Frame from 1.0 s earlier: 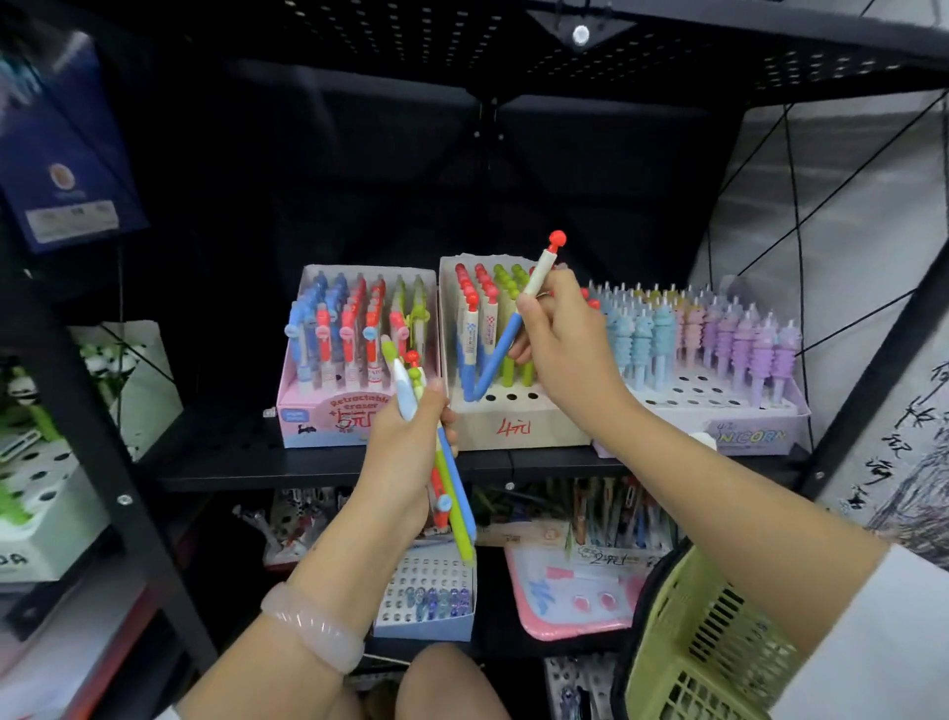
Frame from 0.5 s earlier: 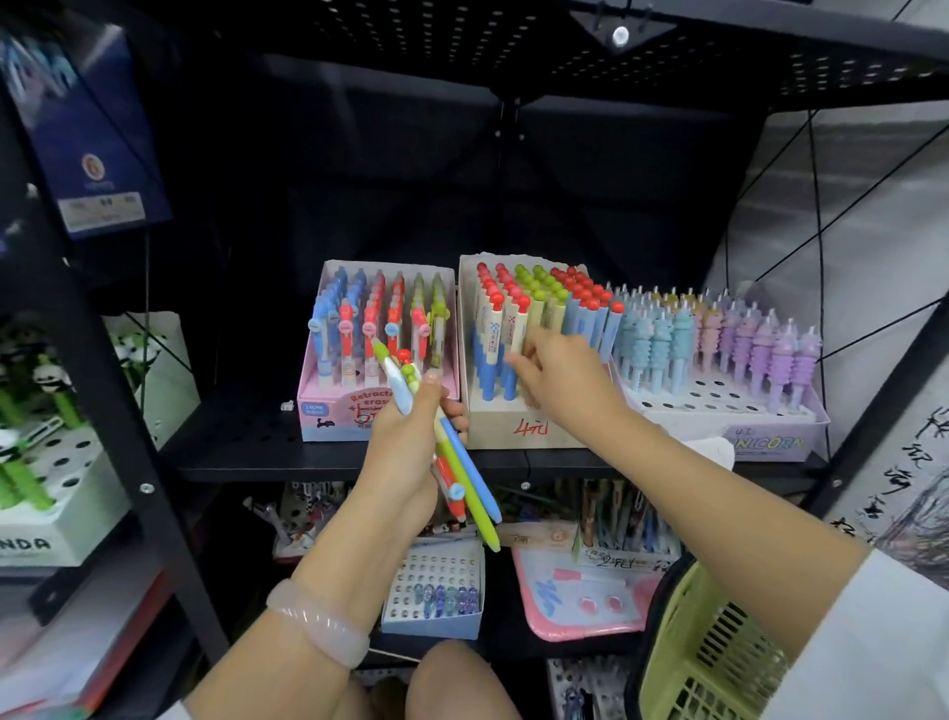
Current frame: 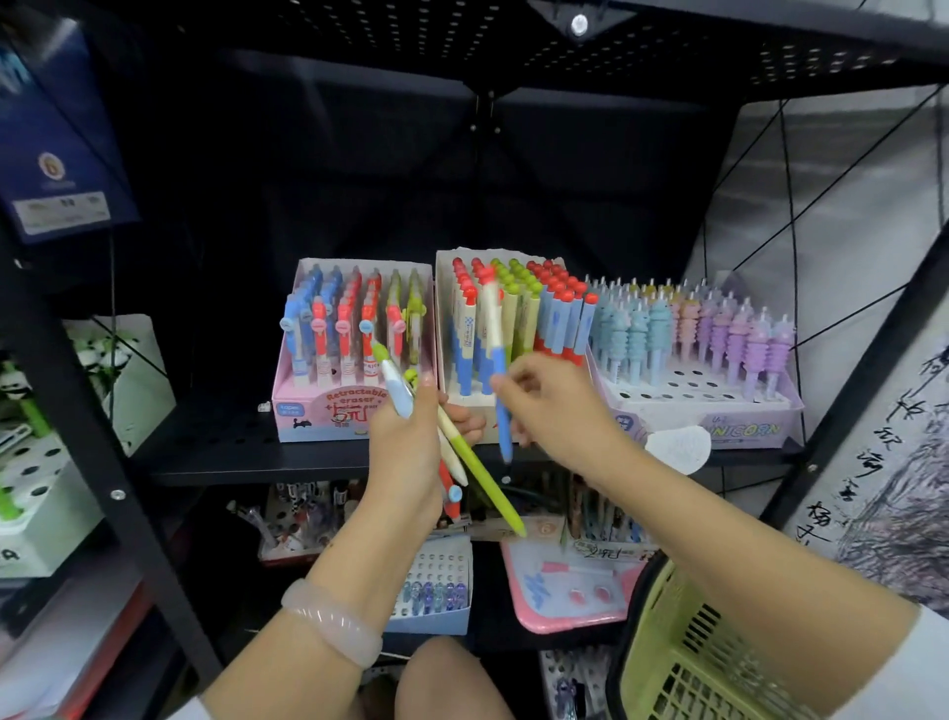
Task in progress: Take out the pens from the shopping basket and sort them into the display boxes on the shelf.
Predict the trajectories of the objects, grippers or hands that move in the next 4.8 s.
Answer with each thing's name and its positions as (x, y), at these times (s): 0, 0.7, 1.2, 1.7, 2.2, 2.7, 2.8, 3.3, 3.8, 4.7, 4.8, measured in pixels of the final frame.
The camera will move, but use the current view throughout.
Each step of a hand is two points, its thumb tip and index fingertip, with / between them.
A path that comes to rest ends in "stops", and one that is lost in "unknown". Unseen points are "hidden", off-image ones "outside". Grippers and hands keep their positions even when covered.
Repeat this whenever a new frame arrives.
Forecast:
blue and white pen with red top: (498, 364) (525, 332) (489, 344) stops
lime green pen: (472, 460) (473, 454) (515, 399) (545, 334) (502, 343) stops
green and cream retractable eraser pen: (430, 423) (411, 375) (449, 398) (442, 407) (417, 413) (413, 326) (414, 332) (408, 337) (401, 343) stops
red and pale blue retractable eraser pen: (421, 439) (419, 436) (446, 427) (432, 440) (395, 430) (313, 437) (304, 434) (311, 385) (335, 219) (320, 235) (306, 237)
left hand: (426, 375)/(448, 396) (431, 362)/(462, 382) (458, 357)/(481, 368) (440, 368)/(463, 384) (400, 362)/(431, 365) (284, 363)/(315, 386) (277, 375)/(298, 388) (306, 325)/(339, 343) (256, 291)/(261, 272) (252, 238)/(265, 251) (232, 218)/(249, 247)
right hand: (488, 376)/(495, 394) (506, 361)/(525, 380) (496, 398)/(510, 425) (523, 335)/(549, 369) (403, 422)/(421, 437) (411, 359)/(422, 373) (414, 365)/(428, 378) (295, 281)/(299, 275) (345, 135)/(355, 156) (361, 183)/(355, 172) (308, 229)/(291, 196)

